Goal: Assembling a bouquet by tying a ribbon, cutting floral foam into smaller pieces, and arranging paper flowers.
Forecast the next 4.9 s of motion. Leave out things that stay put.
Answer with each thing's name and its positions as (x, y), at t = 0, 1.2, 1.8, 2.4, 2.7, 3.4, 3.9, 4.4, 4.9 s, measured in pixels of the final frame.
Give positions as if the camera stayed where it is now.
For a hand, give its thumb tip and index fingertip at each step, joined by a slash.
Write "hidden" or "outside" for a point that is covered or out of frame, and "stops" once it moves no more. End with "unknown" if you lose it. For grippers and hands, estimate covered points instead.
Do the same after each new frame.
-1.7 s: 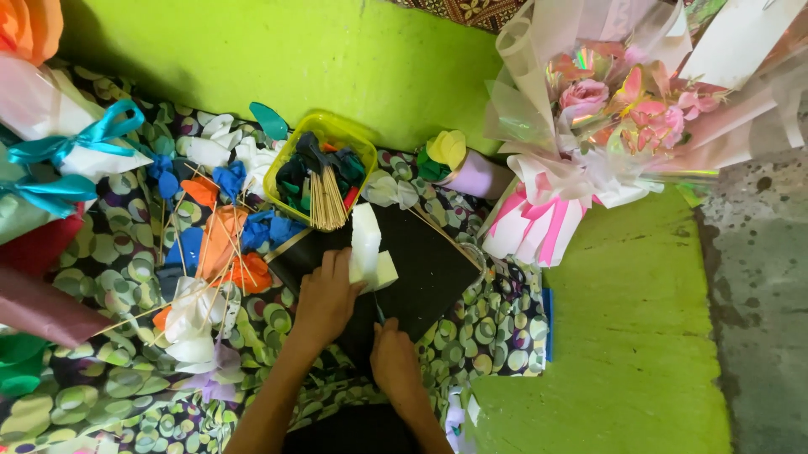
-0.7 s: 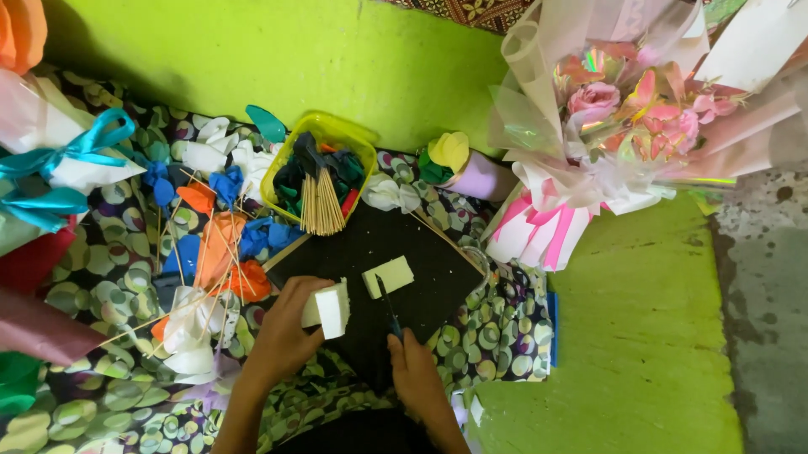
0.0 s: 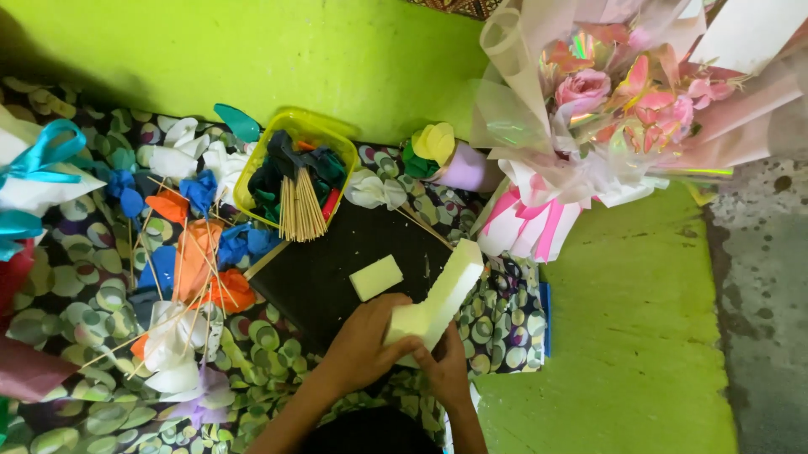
L-shaped white foam piece: (437, 306) (501, 302) stops
small pale foam block: (376, 277) (341, 292) (358, 307) (358, 307) (358, 307) (359, 312) (361, 312) (358, 312) (356, 304)
blue-handled craft knife: hidden (507, 315) (379, 320) (380, 320) (379, 319) (373, 308) (373, 313) (377, 326) (374, 329)
left hand: (417, 338)/(411, 301) (350, 308)/(336, 275) (359, 300)/(346, 286) (359, 299)/(348, 283) (360, 301)/(350, 284) (360, 305)/(351, 288) (360, 305)/(352, 287) (358, 304)/(350, 287) (349, 314)/(342, 310)
right hand: (416, 345)/(429, 304) (500, 322)/(508, 309) (388, 333)/(382, 316) (392, 332)/(381, 316) (390, 329)/(378, 314) (383, 319)/(372, 307) (382, 324)/(372, 314) (385, 335)/(375, 324) (379, 339)/(372, 320)

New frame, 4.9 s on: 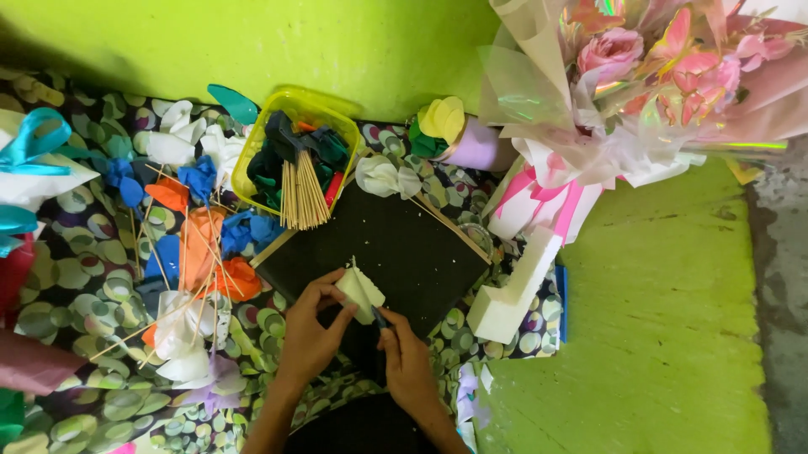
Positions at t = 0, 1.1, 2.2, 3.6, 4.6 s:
small pale foam block: (360, 294) (345, 296) (341, 296) (365, 285) (363, 282)
blue-handled craft knife: (380, 318) (369, 316) (380, 302) (383, 297) (402, 285)
left hand: (353, 305)/(345, 301) (349, 308)/(343, 274) (335, 324)/(333, 302) (364, 303)/(361, 262) (360, 285)/(354, 264)
right hand: (385, 329)/(378, 308) (379, 328)/(367, 314) (386, 323)/(381, 305) (387, 310)/(383, 290) (409, 303)/(405, 286)

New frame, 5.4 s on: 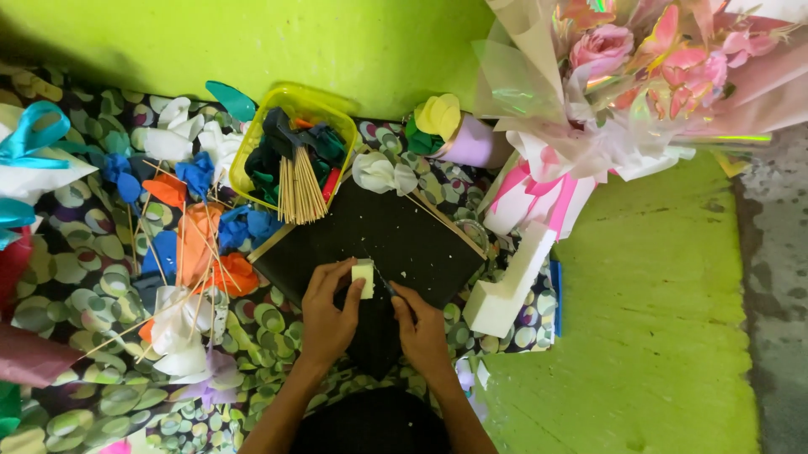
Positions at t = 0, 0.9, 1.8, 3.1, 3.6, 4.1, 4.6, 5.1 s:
left hand: (360, 280)/(356, 259) (361, 285)/(360, 263) (357, 284)/(358, 262) (364, 297)/(367, 272) (359, 292)/(364, 269) (355, 295)/(361, 270) (354, 299)/(364, 275) (387, 301)/(378, 279)
right hand: (396, 299)/(389, 281) (397, 310)/(389, 291) (395, 310)/(389, 293) (394, 290)/(390, 276) (396, 304)/(390, 289) (393, 309)/(388, 292) (396, 306)/(393, 288) (402, 311)/(396, 298)

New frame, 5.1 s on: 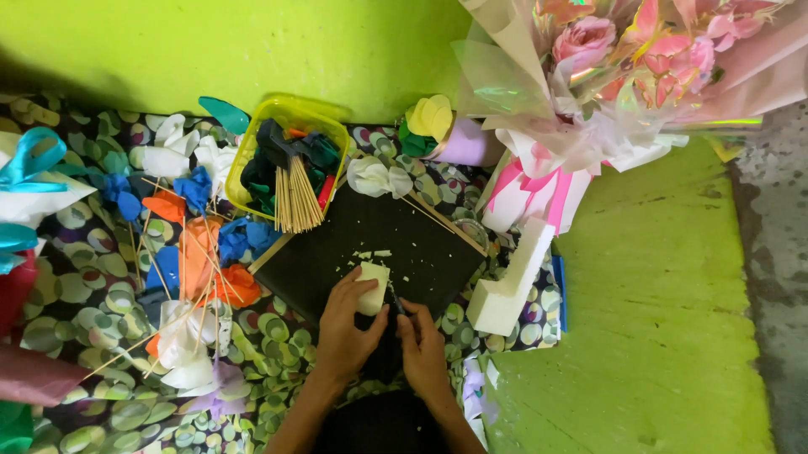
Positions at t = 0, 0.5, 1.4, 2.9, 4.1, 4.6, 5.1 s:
small pale foam block: (371, 288) (360, 277) (362, 278) (345, 275) stops
blue-handled craft knife: (396, 303) (390, 305) (385, 305) (382, 303) (385, 299) (380, 294) (376, 295)
left hand: (387, 307)/(377, 285) (378, 292)/(357, 275) (372, 295)/(358, 275) (356, 288)/(335, 272) (358, 283)/(352, 266) (359, 288)/(356, 274) (350, 285)/(342, 274)
right hand: (402, 317)/(397, 303) (395, 321)/(391, 305) (388, 319)/(382, 306) (386, 317)/(383, 305) (390, 312)/(386, 300) (382, 300)/(371, 294) (380, 300)/(373, 294)

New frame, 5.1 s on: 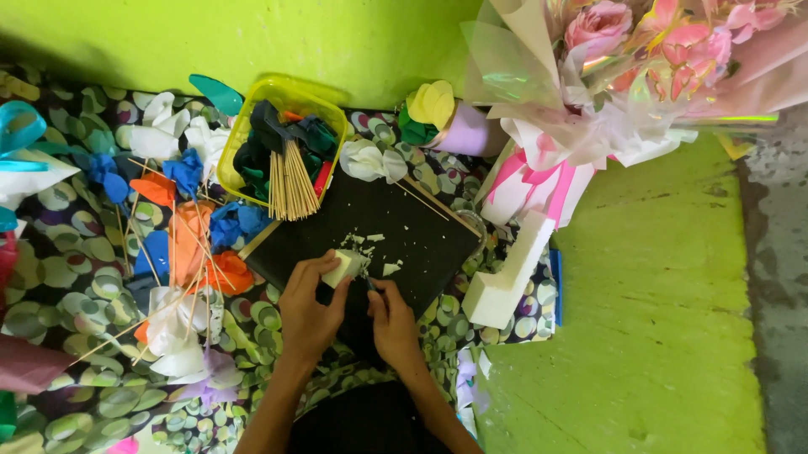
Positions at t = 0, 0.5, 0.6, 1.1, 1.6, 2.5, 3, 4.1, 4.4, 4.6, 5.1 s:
small pale foam block: (343, 269) (341, 271) (342, 276) (345, 284) (361, 293) (359, 291) (353, 287) (330, 280) (324, 277) (324, 281) (324, 290)
blue-handled craft knife: (371, 285) (375, 291) (374, 289) (384, 286) (387, 290) (382, 297) (378, 302) (382, 301) (382, 298) (365, 306) (364, 313)
left hand: (346, 274)/(338, 264) (344, 279)/(338, 268) (344, 283)/(337, 272) (343, 298)/(343, 288) (373, 309)/(366, 305) (366, 307)/(363, 303) (355, 301)/(350, 300) (313, 289)/(308, 286) (299, 286)/(298, 272) (309, 285)/(312, 274) (327, 290)/(318, 284)
right hand: (375, 291)/(368, 284) (377, 299)/(372, 292) (377, 298)/(372, 294) (387, 298)/(384, 285) (389, 301)/(384, 288) (387, 309)/(378, 307) (380, 311)/(374, 305) (385, 316)/(385, 301) (384, 314)/(385, 292) (368, 319)/(367, 298) (368, 327)/(365, 307)

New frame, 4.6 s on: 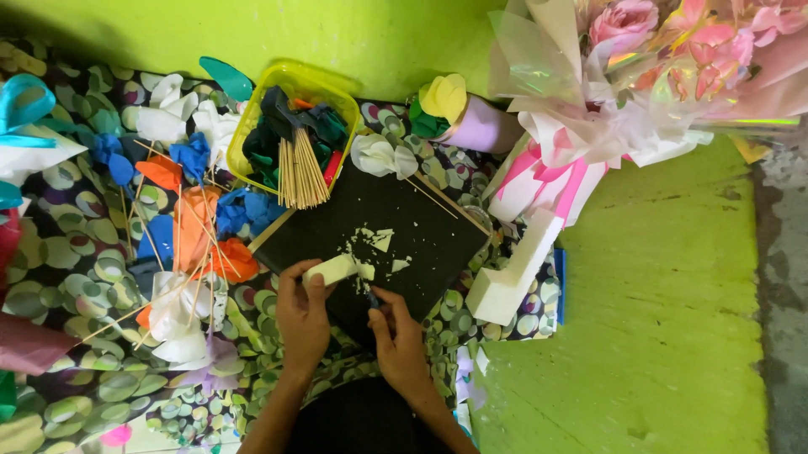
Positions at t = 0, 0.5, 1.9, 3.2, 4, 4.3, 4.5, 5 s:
small pale foam block: (331, 271) (330, 280) (336, 280) (336, 283) (339, 285) (340, 284) (340, 283) (334, 277)
left hand: (316, 275)/(318, 264) (334, 280)/(324, 274) (345, 286)/(336, 275) (341, 284)/(334, 274) (344, 288)/(337, 278) (347, 287)/(339, 278) (346, 285)/(336, 276) (339, 279)/(327, 273)

